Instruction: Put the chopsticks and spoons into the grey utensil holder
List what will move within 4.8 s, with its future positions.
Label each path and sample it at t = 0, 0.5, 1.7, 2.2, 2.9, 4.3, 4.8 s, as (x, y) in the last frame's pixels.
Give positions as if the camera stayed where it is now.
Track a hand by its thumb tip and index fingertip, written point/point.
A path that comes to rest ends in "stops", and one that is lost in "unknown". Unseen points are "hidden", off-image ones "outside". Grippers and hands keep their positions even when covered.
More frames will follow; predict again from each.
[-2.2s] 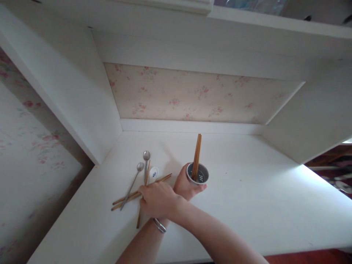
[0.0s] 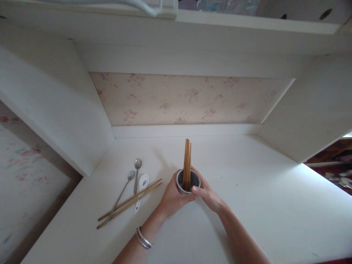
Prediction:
wooden chopstick: (130, 199) (130, 199) (153, 167) (178, 144) (185, 164) hidden hidden
wooden chopstick: (130, 205) (130, 205) (130, 205) (130, 205) (130, 205) (137, 201) (149, 191)
left hand: (200, 194)/(191, 172) (177, 191)/(174, 175) (156, 165)/(156, 167) (182, 145)/(181, 145) (187, 167)/(188, 166) (200, 201)/(189, 174) unknown
right hand: (192, 185)/(189, 165) (188, 197)/(187, 172) (187, 196)/(187, 172) (188, 197)/(187, 173) (188, 197)/(187, 170) (140, 199)/(141, 200) (152, 191)/(151, 193)

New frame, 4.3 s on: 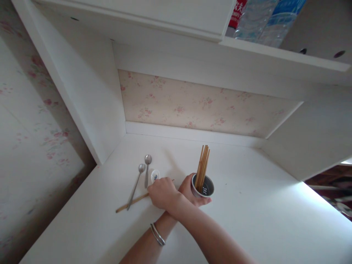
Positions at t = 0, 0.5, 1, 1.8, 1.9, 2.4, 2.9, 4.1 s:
wooden chopstick: (146, 195) (158, 186) (215, 150) (211, 168) (211, 168) hidden hidden hidden
long thin metal spoon: (136, 186) (136, 186) (136, 186) (136, 186) (136, 186) (136, 186) (143, 187) (202, 168)
right hand: (154, 192)/(153, 193) (167, 186)/(164, 188) (210, 160)/(204, 154) (209, 170)/(204, 171) (209, 170)/(204, 170) (212, 199)/(201, 175) stops

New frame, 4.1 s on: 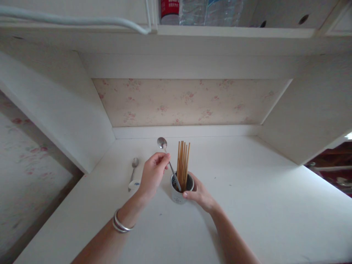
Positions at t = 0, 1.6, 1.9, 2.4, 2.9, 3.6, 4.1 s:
metal tablespoon: (134, 170) (134, 170) (132, 173) (119, 165) (171, 153) (190, 176) (190, 176)

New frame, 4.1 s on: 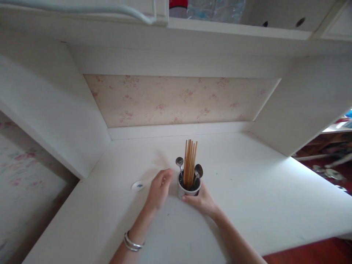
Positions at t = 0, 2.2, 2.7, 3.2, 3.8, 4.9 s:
grey metal utensil holder: (189, 186) hidden (193, 187) (212, 168) (227, 154) hidden
white ceramic soup spoon: (142, 184) (190, 181) (230, 151) stops
left hand: (169, 173)/(173, 171) (187, 173)/(182, 176) (169, 177)/(167, 183) (172, 186)/(171, 194) stops

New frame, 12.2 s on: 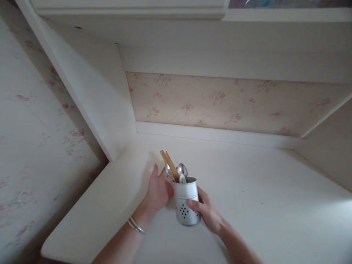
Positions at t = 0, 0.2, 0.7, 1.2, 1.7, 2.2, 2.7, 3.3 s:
grey metal utensil holder: (187, 202) (184, 208) (188, 211) (184, 212) (182, 216) (182, 218) (185, 215) (185, 220)
long thin metal spoon: (169, 174) (169, 174) (169, 174) (163, 179) (159, 183) (158, 183) hidden hidden
metal tablespoon: (183, 172) (183, 172) (183, 172) (161, 172) (159, 170) (157, 171) (162, 170) hidden
white ceramic soup spoon: (183, 179) (183, 179) (183, 179) (183, 179) (167, 186) (164, 186) (168, 183) (164, 180)
bunch of wooden chopsticks: (171, 167) (171, 167) (171, 167) (162, 177) (159, 176) (157, 178) stops
right hand: (189, 200)/(183, 189) (185, 206)/(180, 198) (192, 199)/(180, 200) (190, 197)/(177, 201) (189, 200)/(175, 205) (188, 203)/(173, 208) (192, 199)/(175, 202) (191, 205)/(176, 211)

